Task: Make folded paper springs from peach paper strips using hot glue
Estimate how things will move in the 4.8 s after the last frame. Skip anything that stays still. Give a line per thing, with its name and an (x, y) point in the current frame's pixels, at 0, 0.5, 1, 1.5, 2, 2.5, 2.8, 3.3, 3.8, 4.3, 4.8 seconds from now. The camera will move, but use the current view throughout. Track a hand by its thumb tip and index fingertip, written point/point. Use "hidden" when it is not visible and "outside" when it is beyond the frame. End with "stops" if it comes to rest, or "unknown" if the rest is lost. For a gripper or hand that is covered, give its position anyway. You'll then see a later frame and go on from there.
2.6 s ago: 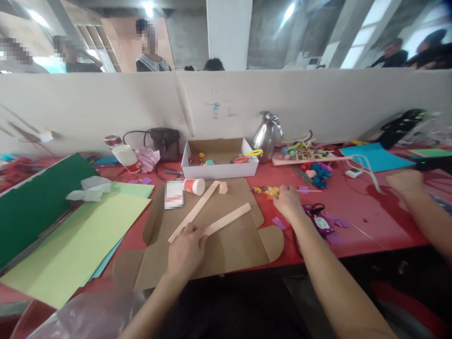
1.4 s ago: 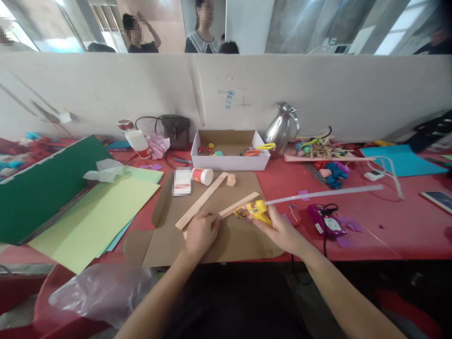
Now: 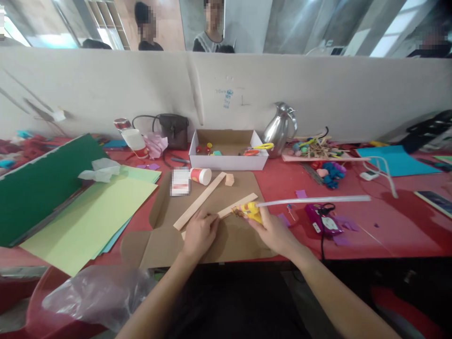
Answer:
yellow hot glue gun: (250, 210) (278, 178) (278, 186) (278, 186) (278, 186) (278, 186) (278, 186) (278, 186) (275, 182) (234, 189) (218, 199)
long peach paper strip: (224, 212) (223, 213) (223, 214) (218, 218) (216, 218) (218, 219) stops
long peach paper strip: (201, 201) (201, 201) (201, 201) (201, 201) (201, 201) (201, 201) (200, 198) (200, 200) (197, 203) (191, 205) (192, 206)
left hand: (217, 219)/(220, 220) (215, 222)/(227, 214) (221, 225)/(228, 218) (225, 234)/(223, 220) (186, 242)/(186, 242) (210, 247)/(212, 232) (190, 213)/(190, 210) (190, 211)/(193, 207) (192, 210)/(196, 206) (185, 211)/(187, 214) (188, 211)/(191, 214)
right hand: (252, 219)/(254, 208) (272, 178)/(273, 181) (247, 219)/(231, 210) (240, 221)/(236, 207) (240, 220)/(239, 202) (241, 218)/(236, 206) (237, 232)/(229, 230) (255, 206)/(250, 203) (272, 185)/(273, 186) (232, 197)/(230, 191) (221, 206)/(222, 200)

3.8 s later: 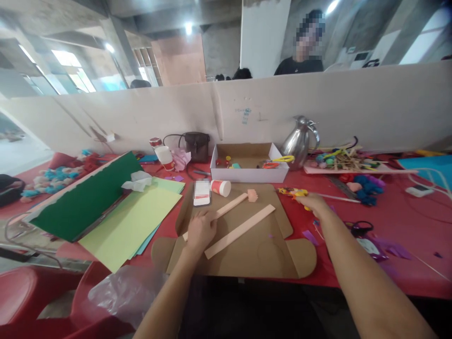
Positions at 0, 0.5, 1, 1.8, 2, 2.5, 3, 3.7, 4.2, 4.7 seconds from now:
yellow hot glue gun: (299, 195) (256, 200) (240, 210) (236, 210) (234, 210) (229, 209) (231, 208) (300, 188) (297, 195) (297, 195)
left hand: (214, 219)/(218, 216) (208, 219)/(209, 223) (211, 220)/(213, 223) (212, 220)/(212, 224) (212, 220)/(213, 224) (212, 221)/(213, 225) (212, 221)/(213, 225) (213, 222)/(217, 222) (212, 225)/(217, 225) (210, 226)/(216, 227)
right hand: (295, 198)/(296, 198) (253, 208)/(251, 203) (242, 217)/(243, 210) (239, 218)/(241, 209) (237, 217)/(239, 209) (234, 215)/(236, 206) (234, 215)/(236, 203) (295, 189)/(297, 196) (250, 215)/(234, 206) (235, 217)/(223, 215)

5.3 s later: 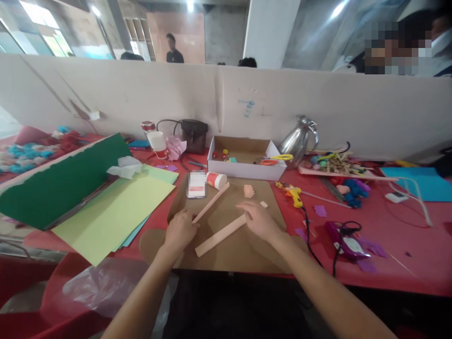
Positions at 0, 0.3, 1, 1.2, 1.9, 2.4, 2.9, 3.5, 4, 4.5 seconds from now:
long peach paper strip: (232, 228) (232, 228) (232, 228) (232, 228) (232, 228) (231, 230) (251, 215) (252, 191) (267, 189) (263, 185)
long peach paper strip: (207, 207) (220, 212) (225, 223) (201, 198) (199, 195) (207, 192) (197, 178) (210, 171) (194, 174) (207, 184)
left hand: (195, 223)/(196, 218) (216, 228)/(217, 232) (220, 239)/(219, 242) (201, 222)/(200, 224) (207, 211)/(208, 201) (213, 212)/(214, 201) (211, 207)/(209, 193) (236, 204)/(231, 188) (222, 193)/(226, 192) (237, 208)/(234, 203)
right hand: (249, 214)/(235, 207) (246, 210)/(243, 204) (267, 183)/(265, 186) (259, 187)/(259, 182) (246, 210)/(240, 211) (228, 234)/(223, 232) (240, 221)/(235, 227) (246, 204)/(244, 206) (243, 206)/(242, 208) (243, 206)/(241, 205)

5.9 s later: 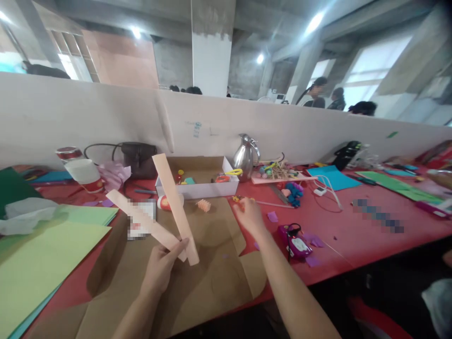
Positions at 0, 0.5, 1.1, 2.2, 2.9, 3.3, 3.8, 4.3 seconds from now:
yellow hot glue gun: (239, 202) (249, 202) (217, 245) (215, 243) (215, 241) (215, 243) (244, 204) (244, 210)
long peach paper strip: (175, 209) (189, 209) (190, 203) (185, 207) (184, 207) (184, 206) (178, 210) (171, 208)
long peach paper strip: (147, 223) (159, 225) (155, 226) (165, 215) (165, 211) (164, 212) (156, 218) (152, 222)
right hand: (234, 210)/(235, 206) (245, 216)/(242, 205) (223, 256)/(218, 239) (222, 250)/(221, 234) (221, 247)/(222, 234) (221, 250)/(221, 235) (243, 205)/(243, 208) (188, 245)/(186, 245)

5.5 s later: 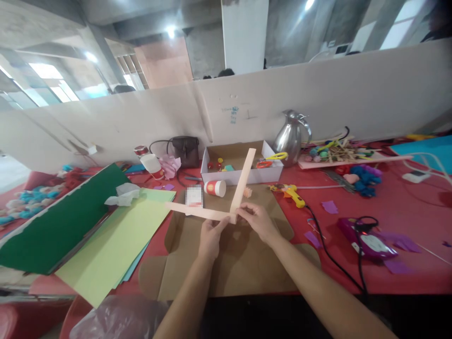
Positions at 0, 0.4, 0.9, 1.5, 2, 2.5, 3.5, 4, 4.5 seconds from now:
long peach paper strip: (243, 183) (243, 181) (242, 184) (237, 190) (239, 190) (237, 191) (241, 174) (243, 291) (249, 286)
long peach paper strip: (199, 212) (200, 211) (199, 211) (199, 213) (199, 214) (196, 216) (191, 223) (189, 225) (191, 222)
right hand: (238, 210)/(236, 212) (238, 210)/(236, 212) (236, 211)/(235, 213) (234, 219)/(233, 213) (234, 219)/(233, 213) (233, 219)/(232, 217) (233, 219)/(230, 218) (235, 220)/(232, 219) (234, 216)/(234, 214)

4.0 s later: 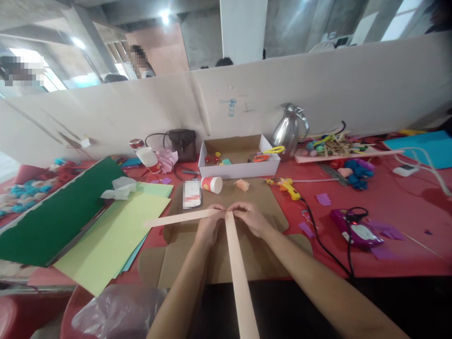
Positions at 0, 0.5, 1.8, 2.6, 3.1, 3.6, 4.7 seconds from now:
long peach paper strip: (239, 278) (245, 273) (216, 269) (225, 278) (247, 264) (257, 258) (253, 260)
long peach paper strip: (186, 218) (189, 214) (202, 199) (214, 217) (272, 215) (279, 196) (257, 197)
left hand: (226, 213)/(223, 210) (224, 210)/(220, 204) (232, 217)/(231, 212) (235, 214)/(233, 210) (229, 204)/(227, 200) (230, 207)/(228, 201) (230, 204)/(229, 207)
right hand: (232, 213)/(228, 211) (231, 209)/(231, 206) (233, 213)/(232, 213) (234, 210)/(236, 211) (234, 212)/(230, 199) (234, 203)/(232, 204) (241, 219)/(234, 214)

